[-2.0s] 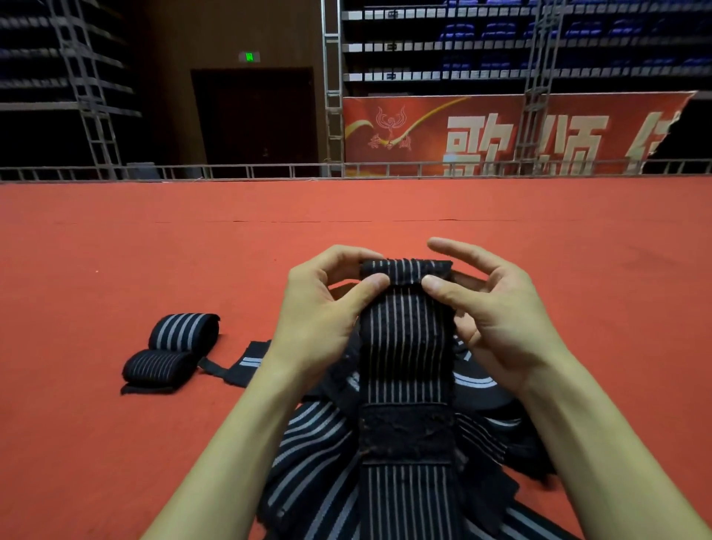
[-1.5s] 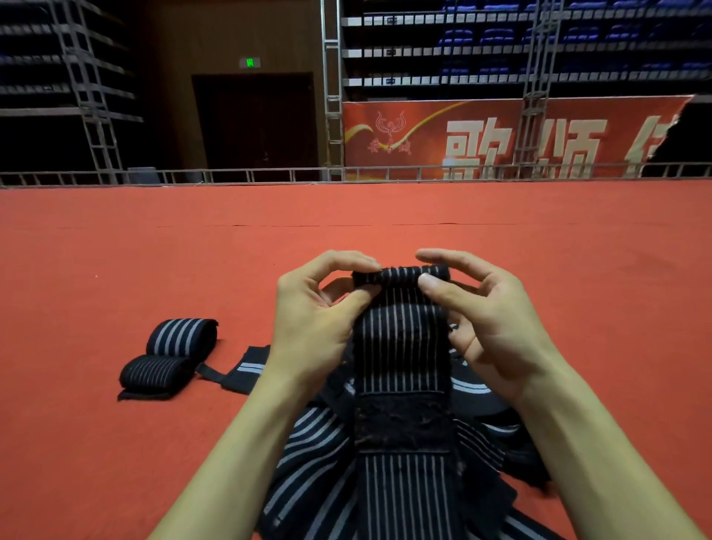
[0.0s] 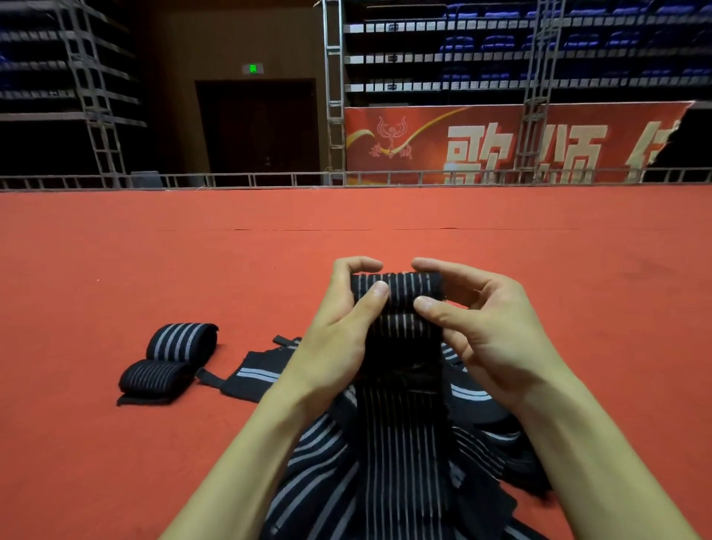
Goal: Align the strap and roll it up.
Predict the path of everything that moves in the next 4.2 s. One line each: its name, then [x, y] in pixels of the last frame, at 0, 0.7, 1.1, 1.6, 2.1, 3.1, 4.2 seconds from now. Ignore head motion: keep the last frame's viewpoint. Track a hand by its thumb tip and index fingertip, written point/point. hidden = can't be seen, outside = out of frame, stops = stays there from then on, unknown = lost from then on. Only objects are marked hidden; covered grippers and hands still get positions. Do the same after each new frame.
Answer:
black wrap with thin grey pinstripes: [400, 367] [397, 358] [400, 357] [404, 351] [406, 347] [400, 337] [408, 331]
left hand: [384, 282]/[390, 268] [392, 290]/[389, 263] [389, 287]/[388, 271] [398, 304]/[390, 260] [397, 288]/[383, 264] [384, 269]/[391, 276] [393, 279]/[400, 286]
right hand: [412, 306]/[410, 265] [411, 294]/[408, 271] [409, 313]/[409, 269] [414, 282]/[404, 279] [416, 311]/[406, 265] [393, 301]/[399, 275] [409, 271]/[418, 262]

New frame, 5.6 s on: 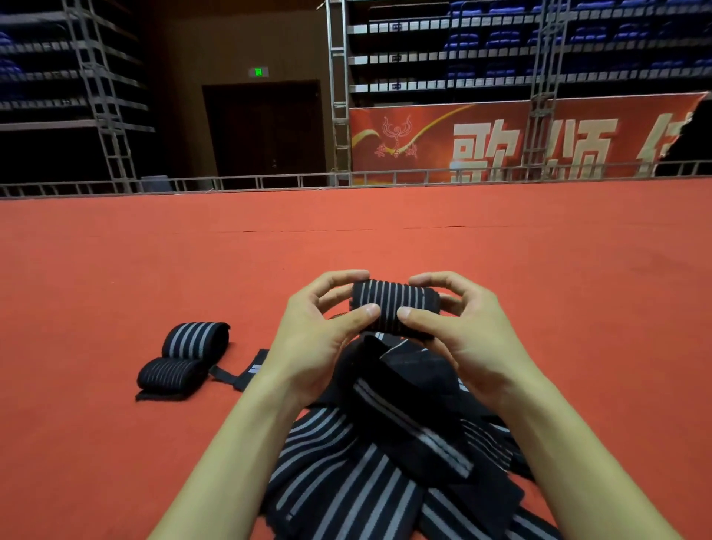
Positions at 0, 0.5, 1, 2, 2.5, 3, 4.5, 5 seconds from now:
black wrap with thin grey pinstripes: [395, 305] [206, 410] [145, 407] [148, 406] [150, 402] [139, 403] stops
black wrap with double grey stripe: [406, 418] [406, 418] [406, 418] [406, 418] [406, 418] [390, 397] [405, 422] [489, 493]
left hand: [375, 309]/[371, 278] [197, 424]/[194, 385] [135, 415]/[136, 387] [143, 402]/[169, 360] [145, 393]/[163, 359] [270, 397]/[280, 369] [332, 425]/[340, 370] unknown
right hand: [396, 313]/[405, 284] [221, 426]/[230, 388] [150, 420]/[169, 386] [167, 391]/[191, 374] [160, 389]/[187, 352] [390, 428]/[401, 401] [537, 456]/[508, 431] outside

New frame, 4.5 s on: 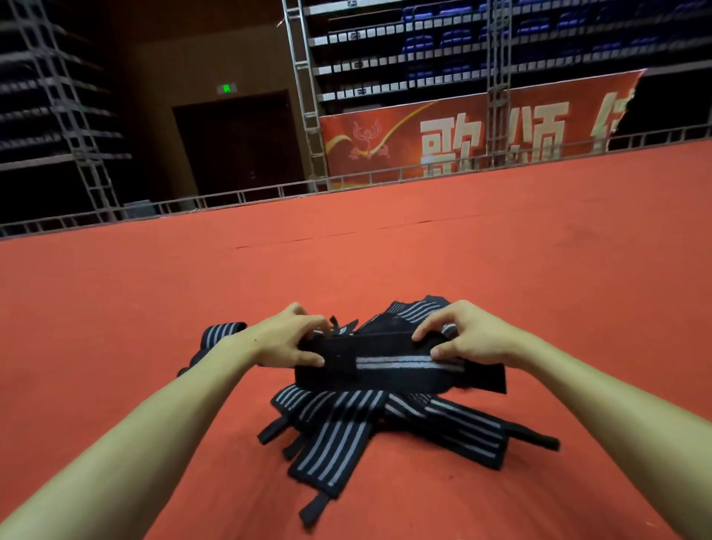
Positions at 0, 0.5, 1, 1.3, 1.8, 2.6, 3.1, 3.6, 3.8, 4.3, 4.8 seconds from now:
black wrap with double grey stripe: [373, 361] [428, 396] [375, 448] [363, 464] [335, 471] [350, 438] [350, 307] [394, 253] [418, 277] [460, 367] [461, 382]
right hand: [433, 357]/[415, 345] [576, 389]/[547, 381] [515, 432]/[494, 423] [463, 425]/[459, 425] [429, 382]/[426, 397] [373, 342]/[366, 317] [366, 159]/[363, 110] [454, 68]/outside [472, 96]/[481, 30] [488, 272]/[480, 238] [488, 302]/[482, 270]

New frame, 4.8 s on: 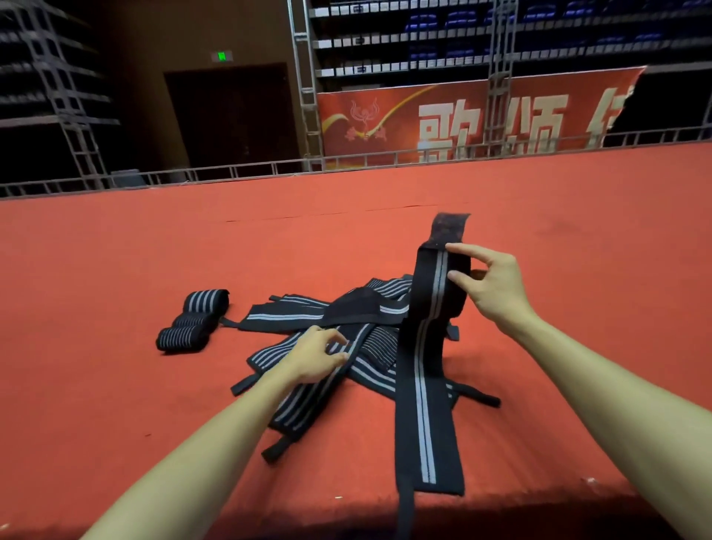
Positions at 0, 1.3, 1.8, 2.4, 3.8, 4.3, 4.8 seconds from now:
black wrap with double grey stripe: [424, 351] [424, 357] [420, 358] [418, 358] [400, 260] [376, 185] [374, 190]
black wrap with double grey stripe: [354, 308] [341, 326] [278, 366] [284, 385] [259, 209] [263, 185] [250, 186]
left hand: [346, 355]/[345, 345] [364, 313]/[377, 301] [284, 367]/[312, 339] [342, 338]/[346, 325] [218, 69]/[231, 25] [199, 22]/outside [208, 14]/outside
right hand: [448, 275]/[444, 245] [449, 294]/[443, 270] [434, 281]/[428, 254] [425, 286]/[415, 260] [401, 104]/[382, 61] [389, 47]/outside [382, 49]/outside

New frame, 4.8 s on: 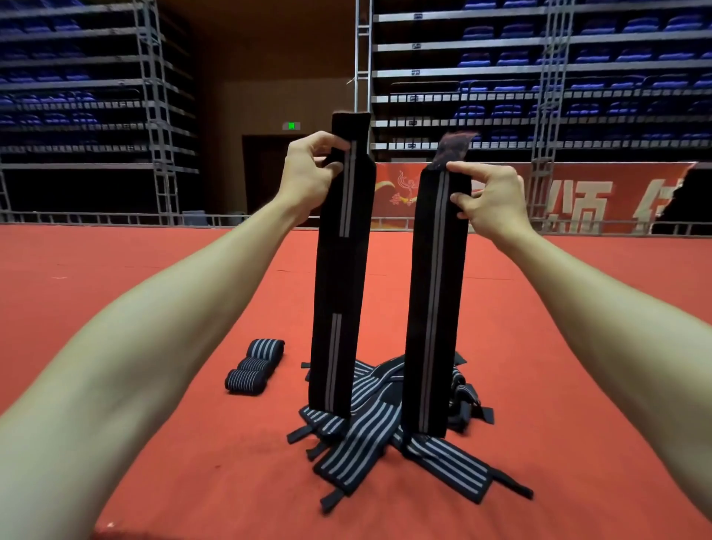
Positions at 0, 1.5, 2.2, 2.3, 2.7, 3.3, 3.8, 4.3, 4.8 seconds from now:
black wrap with double grey stripe: [435, 292] [422, 302] [425, 347] [423, 362] [404, 334] [403, 327] [398, 324] [400, 324] [394, 326]
black wrap with double grey stripe: [339, 276] [371, 320] [390, 331] [393, 336] [426, 334] [420, 332] [417, 335] [416, 334] [411, 336]
left hand: [337, 170]/[351, 149] [375, 203]/[389, 190] [400, 209]/[406, 192] [402, 202]/[405, 183] [408, 185]/[410, 177] [412, 183]/[417, 176] [404, 173]/[408, 172] [401, 183]/[402, 181] [402, 193]/[401, 187]
right hand: [453, 197]/[450, 161] [431, 197]/[425, 166] [424, 188]/[417, 182] [424, 189]/[417, 183] [426, 195]/[421, 190] [429, 185]/[424, 179] [422, 183]/[421, 175] [419, 185]/[422, 176] [418, 194]/[418, 190]

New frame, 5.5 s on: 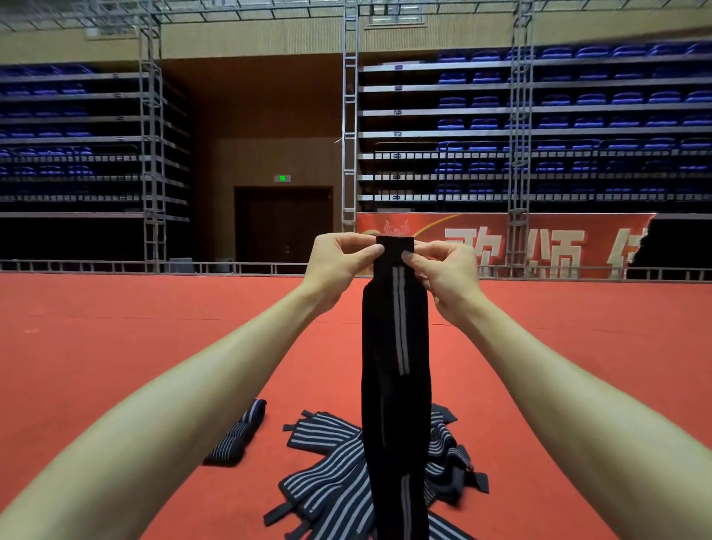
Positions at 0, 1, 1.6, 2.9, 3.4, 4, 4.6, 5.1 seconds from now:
black wrap with double grey stripe: [376, 395] [377, 392] [374, 394] [374, 384] [382, 377] [384, 348] [384, 330] [386, 331]
black wrap with double grey stripe: [404, 403] [396, 405] [393, 408] [389, 395] [395, 377] [394, 348] [396, 332] [398, 332]
left hand: [378, 250]/[379, 244] [378, 246]/[377, 245] [370, 249]/[368, 247] [379, 243]/[382, 240] [393, 308]/[388, 258] [404, 359]/[391, 294] [391, 401]/[389, 331] [385, 425]/[397, 365]
right hand: [401, 256]/[404, 255] [394, 252]/[400, 250] [391, 258]/[396, 251] [386, 276]/[386, 245] [398, 258]/[400, 237] [401, 244]/[397, 222] [411, 227]/[409, 205] [413, 228]/[411, 205]

